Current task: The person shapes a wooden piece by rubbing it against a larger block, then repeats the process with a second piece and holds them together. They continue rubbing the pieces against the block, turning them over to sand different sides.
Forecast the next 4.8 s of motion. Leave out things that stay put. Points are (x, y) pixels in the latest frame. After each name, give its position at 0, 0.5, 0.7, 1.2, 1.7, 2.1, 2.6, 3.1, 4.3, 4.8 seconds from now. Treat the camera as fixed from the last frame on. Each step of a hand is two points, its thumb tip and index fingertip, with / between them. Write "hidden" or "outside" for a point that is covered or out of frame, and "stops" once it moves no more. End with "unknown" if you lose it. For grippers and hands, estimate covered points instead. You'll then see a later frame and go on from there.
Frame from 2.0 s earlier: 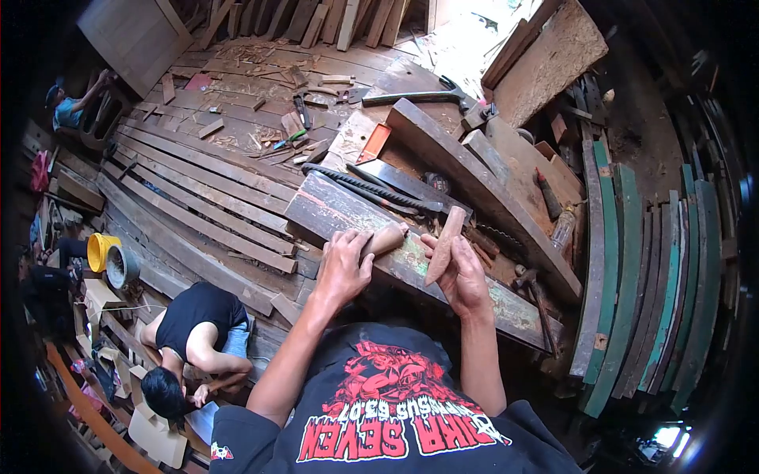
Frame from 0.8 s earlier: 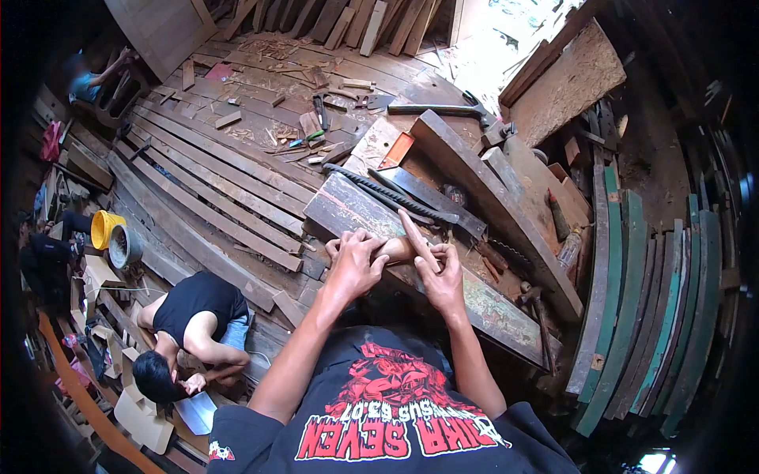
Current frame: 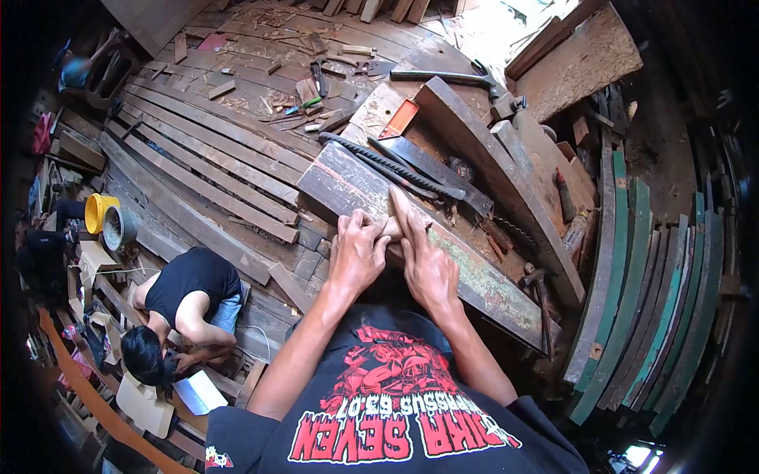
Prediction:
flat tapered wooden sanding stick: (403, 216) (401, 219) (399, 226) (394, 211) (391, 206) (392, 212) (384, 199) (401, 229) (400, 232) (395, 210)
left hand: (384, 239)/(384, 219) (382, 233)/(380, 220) (382, 233)/(381, 218) (383, 235)/(384, 218) (381, 233)/(382, 217) (381, 234)/(383, 221) (382, 233)/(382, 219) (383, 233)/(383, 219) (384, 235)/(383, 219) (381, 222)/(381, 211)
right hand: (410, 246)/(415, 207) (403, 246)/(412, 220) (402, 256)/(411, 227) (407, 244)/(406, 206) (396, 235)/(402, 200) (405, 250)/(406, 209) (400, 233)/(397, 198) (408, 260)/(409, 225) (403, 254)/(405, 217) (402, 247)/(402, 205)

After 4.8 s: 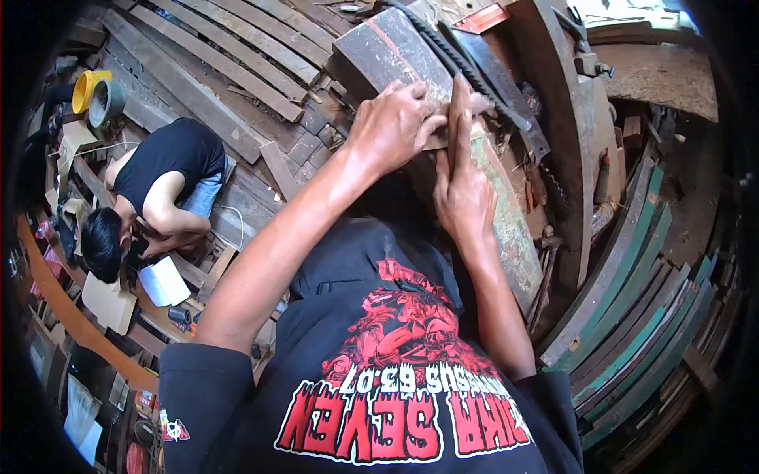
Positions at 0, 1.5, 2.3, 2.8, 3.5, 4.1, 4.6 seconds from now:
rounded brown wooden piece: (445, 113) (450, 125) (454, 124) (454, 127) (464, 131) (536, 174) hidden
flat tapered wooden sanding stick: (458, 113) (465, 113) (478, 109) (474, 119) (497, 112) (533, 227) (553, 268)
left hand: (437, 121)/(440, 106) (434, 137)/(442, 125) (434, 137)/(450, 121) (433, 136)/(449, 117) (453, 138)/(451, 120) (536, 192)/(547, 164) (565, 277)/(551, 260)
right hand: (449, 160)/(473, 110) (454, 147)/(476, 106) (463, 136)/(494, 92) (465, 160)/(491, 108) (508, 127)/(511, 106) (557, 232)/(536, 235) (569, 263)/(549, 258)

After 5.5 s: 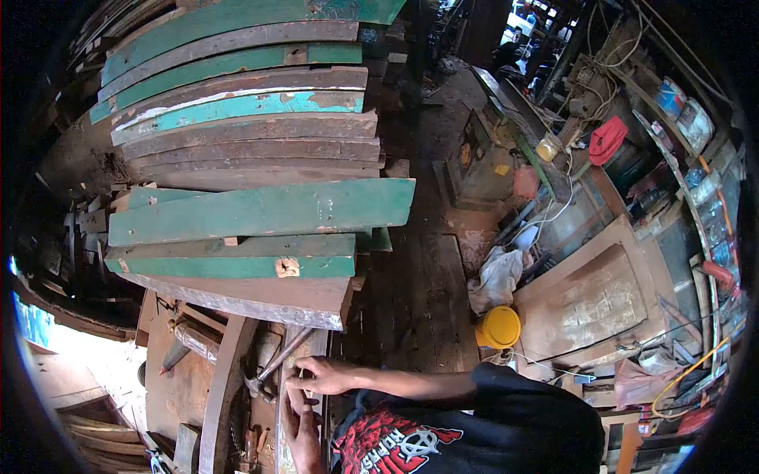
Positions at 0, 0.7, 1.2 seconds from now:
left hand: (307, 408)/(291, 387) (299, 411)/(298, 400) (297, 412)/(313, 415)
right hand: (286, 384)/(294, 373) (293, 400)/(306, 387) (290, 387)/(310, 379)

